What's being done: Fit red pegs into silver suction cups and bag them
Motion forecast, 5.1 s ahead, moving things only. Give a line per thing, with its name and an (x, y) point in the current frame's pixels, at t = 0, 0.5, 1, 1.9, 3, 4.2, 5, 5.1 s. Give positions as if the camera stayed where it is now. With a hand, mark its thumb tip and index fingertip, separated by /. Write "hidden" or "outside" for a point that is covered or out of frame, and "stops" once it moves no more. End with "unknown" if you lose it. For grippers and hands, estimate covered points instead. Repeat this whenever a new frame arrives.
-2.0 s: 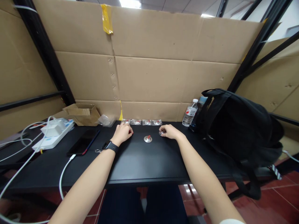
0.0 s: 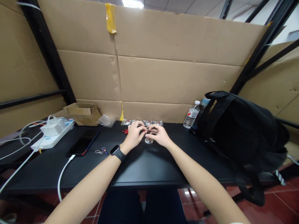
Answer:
silver suction cup with red peg: (149, 141) (149, 141) (149, 141) (148, 140) (148, 130) stops
silver suction cup: (149, 131) (149, 131) (148, 136) (141, 139) (146, 130) (147, 133) stops
small red peg: (147, 130) (147, 130) (147, 133) (140, 137) (144, 129) (144, 132) stops
left hand: (146, 131)/(146, 131) (146, 130)/(147, 130) (147, 136)/(147, 133) (139, 137)/(141, 139) (145, 130)/(145, 131) (121, 121)/(119, 116) (110, 125)/(109, 121) (109, 124)/(106, 118)
right hand: (146, 136)/(149, 131) (148, 131)/(148, 133) (148, 132)/(148, 134) (151, 140)/(149, 140) (148, 130)/(149, 131) (146, 135)/(146, 129) (148, 134)/(148, 128) (148, 134)/(148, 128)

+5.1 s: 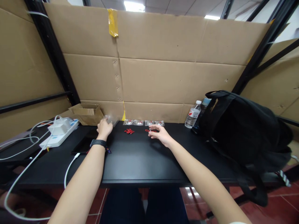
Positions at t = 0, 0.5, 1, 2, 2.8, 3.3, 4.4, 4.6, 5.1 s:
silver suction cup with red peg: (150, 131) (157, 127) (160, 128) (156, 136) (151, 136) (150, 137) (149, 133) stops
silver suction cup: (149, 131) (156, 127) (159, 128) (155, 137) (150, 137) (149, 137) (148, 134) stops
small clear plastic bag: (110, 120) (147, 125) (149, 132) (148, 134) (147, 133) (147, 135) (147, 134) (148, 131) (149, 132)
left hand: (111, 124)/(108, 118) (142, 130)/(147, 124) (149, 141)/(151, 140) (147, 147)/(153, 143) (146, 148)/(153, 144) (144, 147)/(152, 144) (143, 135)/(144, 136) (143, 133)/(143, 134) (143, 134)/(143, 128)
right hand: (149, 133)/(149, 127) (155, 127)/(156, 121) (158, 132)/(156, 125) (155, 142)/(155, 139) (153, 139)/(151, 137) (150, 136)/(152, 134) (153, 135)/(152, 135) (154, 134)/(153, 134) (155, 133)/(154, 126)

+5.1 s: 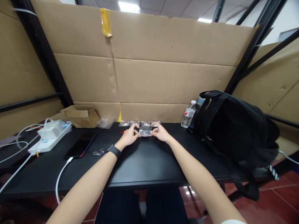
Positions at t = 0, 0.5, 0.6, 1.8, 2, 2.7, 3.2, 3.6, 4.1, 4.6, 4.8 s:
silver suction cup with red peg: (146, 133) (145, 137) (145, 137) (155, 125) (165, 124) (153, 125) stops
silver suction cup: (145, 133) (144, 137) (145, 137) (154, 125) (164, 124) (152, 125) stops
small clear plastic bag: (145, 133) (144, 137) (145, 137) (153, 125) (164, 124) (153, 125) stops
silver suction cup: hidden hidden hidden (161, 135) (161, 135) (161, 134) (161, 134) (161, 134) (162, 134) (148, 130) (146, 132)
left hand: (139, 135)/(140, 129) (139, 139)/(141, 139) (141, 140)/(141, 139) (139, 135)/(140, 133) (139, 137)/(140, 136) (138, 137)/(140, 138) (128, 133)/(129, 134) (132, 136)/(132, 137) (138, 135)/(138, 136) (141, 133)/(142, 133) (142, 132)/(143, 133)
right hand: (151, 134)/(151, 127) (150, 140)/(146, 136) (149, 141)/(145, 137) (156, 128)/(156, 128) (167, 126)/(165, 127) (155, 128)/(154, 128) (162, 139)/(159, 133) (161, 138)/(159, 132) (162, 138)/(160, 132) (147, 136)/(147, 127) (144, 138)/(145, 129)

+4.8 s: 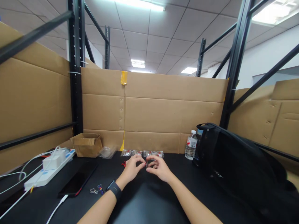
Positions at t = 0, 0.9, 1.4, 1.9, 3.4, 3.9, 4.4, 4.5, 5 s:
silver suction cup: (149, 164) (147, 164) (146, 164) (148, 166) (149, 176) stops
small red peg: (145, 164) (145, 163) (145, 164) (147, 165) (150, 173) stops
silver suction cup: hidden hidden hidden hidden (163, 167) (163, 165) (149, 160) (147, 160) (147, 162)
left hand: (145, 164)/(145, 165) (144, 164)/(145, 165) (145, 163)/(146, 165) (146, 164)/(147, 164) (130, 161)/(131, 162) (142, 167)/(143, 164) (144, 162)/(144, 164) stops
right hand: (147, 171)/(147, 160) (146, 169)/(147, 163) (147, 166)/(146, 165) (147, 167)/(148, 168) (164, 173)/(161, 163) (164, 170)/(161, 165) (149, 166)/(149, 157) (147, 167)/(148, 158) (146, 169)/(149, 162)

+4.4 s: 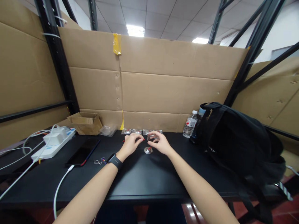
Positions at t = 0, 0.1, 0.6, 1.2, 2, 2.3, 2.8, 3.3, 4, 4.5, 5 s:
silver suction cup: (148, 151) (148, 151) (148, 151) (148, 151) (148, 151) (148, 151) (148, 151) (148, 151) (147, 140) (146, 147) (145, 148)
silver suction cup: (149, 138) (147, 138) (147, 140) (147, 139) (147, 144) (145, 145) (144, 148) (142, 149) (145, 140) (145, 147) (144, 148)
small red peg: (143, 140) (144, 139) (145, 139) (146, 139) (148, 142) (146, 143) (143, 145) (143, 143) (143, 140) (143, 146) (142, 147)
left hand: (143, 140)/(144, 141) (144, 139)/(145, 141) (144, 139)/(145, 140) (145, 140)/(146, 140) (148, 144)/(149, 139) (147, 146)/(148, 141) (143, 145)/(144, 147) (140, 146)/(141, 150) (144, 141)/(144, 141) (145, 147)/(144, 146) (140, 142)/(139, 139)
right hand: (149, 143)/(149, 135) (147, 144)/(148, 136) (146, 145)/(149, 139) (147, 141)/(148, 141) (149, 142)/(149, 144) (148, 143)/(149, 145) (149, 147)/(148, 146) (150, 149)/(149, 150) (148, 140)/(148, 141) (148, 148)/(145, 143) (148, 149)/(145, 144)

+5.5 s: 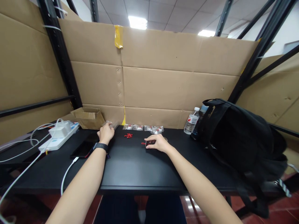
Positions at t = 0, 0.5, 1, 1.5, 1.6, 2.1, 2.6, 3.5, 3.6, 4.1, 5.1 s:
silver suction cup: (146, 144) (145, 144) (156, 134) (157, 134) (156, 134) (158, 138) (155, 143) (152, 144) (151, 143) (149, 142) (150, 138)
small red peg: (149, 144) (149, 144) (159, 135) (160, 135) (159, 136) (160, 137) (156, 141) hidden hidden hidden hidden
silver suction cup: (145, 144) (144, 144) (155, 134) (156, 134) (155, 134) (156, 139) (154, 144) (151, 145) (150, 144) (148, 143) (149, 138)
small red peg: (143, 144) (142, 144) (148, 139) (154, 135) (153, 135) hidden hidden hidden hidden hidden hidden
small clear plastic bag: (110, 125) (112, 125) (144, 135) (143, 136) (144, 137) (146, 141) (147, 141) (146, 140) (146, 139) (146, 140) (149, 141)
left hand: (112, 128)/(111, 124) (110, 126)/(110, 122) (143, 136)/(145, 135) (150, 148)/(151, 147) (149, 146)/(152, 145) (146, 147)/(152, 147) (146, 150)/(153, 149) (145, 151)/(152, 150) (145, 151)/(152, 150) (145, 152)/(152, 149) (145, 146)/(150, 147)
right hand: (146, 148)/(145, 141) (145, 149)/(143, 141) (155, 138)/(154, 131) (156, 138)/(155, 131) (156, 139)/(154, 132) (158, 143)/(155, 137) (155, 148)/(156, 144) (153, 147)/(154, 145) (154, 147)/(153, 145) (153, 143)/(151, 142) (151, 141)/(152, 137)

